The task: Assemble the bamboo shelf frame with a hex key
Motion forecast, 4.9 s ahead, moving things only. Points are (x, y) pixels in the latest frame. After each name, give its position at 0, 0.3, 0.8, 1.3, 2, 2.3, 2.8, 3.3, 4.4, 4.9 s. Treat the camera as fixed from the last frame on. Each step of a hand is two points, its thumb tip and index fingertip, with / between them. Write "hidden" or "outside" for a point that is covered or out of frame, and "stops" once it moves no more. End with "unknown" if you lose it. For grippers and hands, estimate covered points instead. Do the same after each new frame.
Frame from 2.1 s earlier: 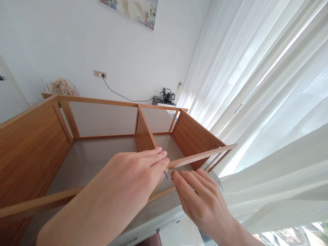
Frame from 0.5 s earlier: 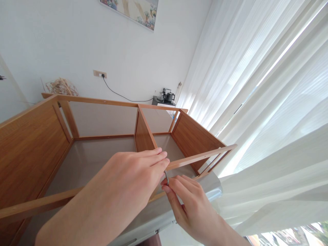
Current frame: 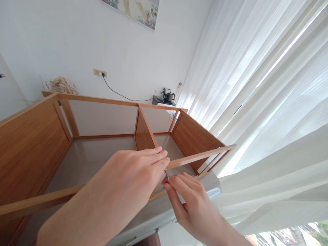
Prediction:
left hand: (153, 171)/(168, 164) (154, 171)/(168, 165) (151, 175)/(168, 171) (152, 172)/(169, 167) (153, 171)/(165, 169) (153, 172)/(165, 169) (153, 172)/(168, 166) (153, 170)/(167, 166) (153, 172)/(166, 169) (154, 171)/(167, 166)
right hand: (169, 185)/(171, 199) (157, 190)/(152, 205) (155, 190)/(146, 202) (167, 187)/(165, 198) (165, 186)/(165, 201) (154, 188)/(144, 199) (165, 190)/(160, 199) (166, 187)/(165, 200) (162, 193)/(154, 201) (167, 187)/(167, 200)

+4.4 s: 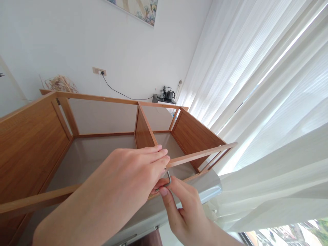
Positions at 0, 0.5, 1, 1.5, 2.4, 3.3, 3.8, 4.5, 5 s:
metal hex key: (170, 181) (167, 178) (167, 177) (166, 179) (168, 177) (167, 175) (166, 176) (167, 176) (169, 177)
right hand: (162, 191)/(154, 200) (167, 185)/(167, 199) (163, 185)/(161, 199) (154, 192)/(145, 207) (171, 184)/(173, 199) (171, 182)/(173, 197) (155, 188)/(146, 200) (168, 184)/(169, 200) (172, 182)/(168, 194)

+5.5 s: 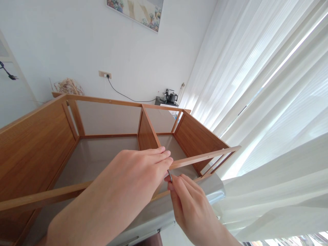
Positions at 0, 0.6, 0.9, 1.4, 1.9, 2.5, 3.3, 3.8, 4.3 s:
metal hex key: (171, 178) (170, 178) (170, 177) (174, 184) (170, 178) (171, 176) (170, 177) (169, 185) (171, 177)
right hand: (174, 185)/(171, 199) (164, 187)/(159, 201) (160, 186)/(151, 198) (166, 192)/(160, 200) (169, 186)/(168, 200) (175, 183)/(174, 199) (168, 186)/(166, 200) (162, 194)/(156, 203) (172, 184)/(174, 201)

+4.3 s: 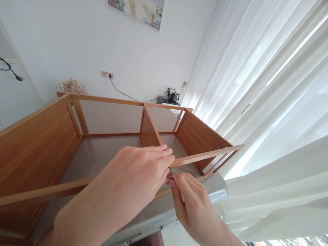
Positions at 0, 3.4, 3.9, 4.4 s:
right hand: (173, 182)/(175, 198) (165, 183)/(159, 196) (166, 185)/(158, 198) (176, 183)/(176, 197)

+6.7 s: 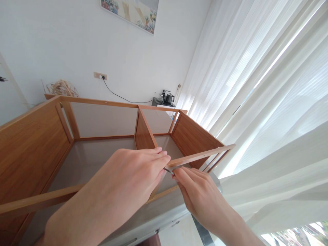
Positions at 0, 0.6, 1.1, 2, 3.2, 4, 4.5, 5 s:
metal hex key: (171, 172) (168, 177) (169, 177) (169, 175) (166, 178) stops
right hand: (179, 178)/(179, 192) (186, 175)/(179, 184) (184, 175)/(180, 184) (188, 172)/(183, 180) (167, 188)/(163, 200) (182, 177)/(177, 189) (181, 176)/(181, 192) (170, 185)/(170, 198)

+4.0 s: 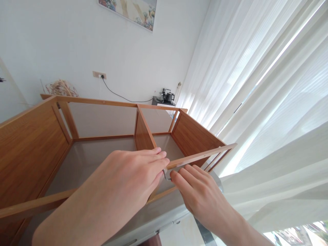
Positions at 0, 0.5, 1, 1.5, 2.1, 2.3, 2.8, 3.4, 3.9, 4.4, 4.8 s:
right hand: (182, 178)/(177, 191) (181, 178)/(181, 195) (170, 186)/(170, 200) (175, 182)/(172, 193) (184, 176)/(181, 190) (184, 176)/(181, 190) (193, 176)/(187, 191) (182, 177)/(183, 194) (179, 179)/(180, 193) (180, 182)/(179, 194) (180, 178)/(181, 193)

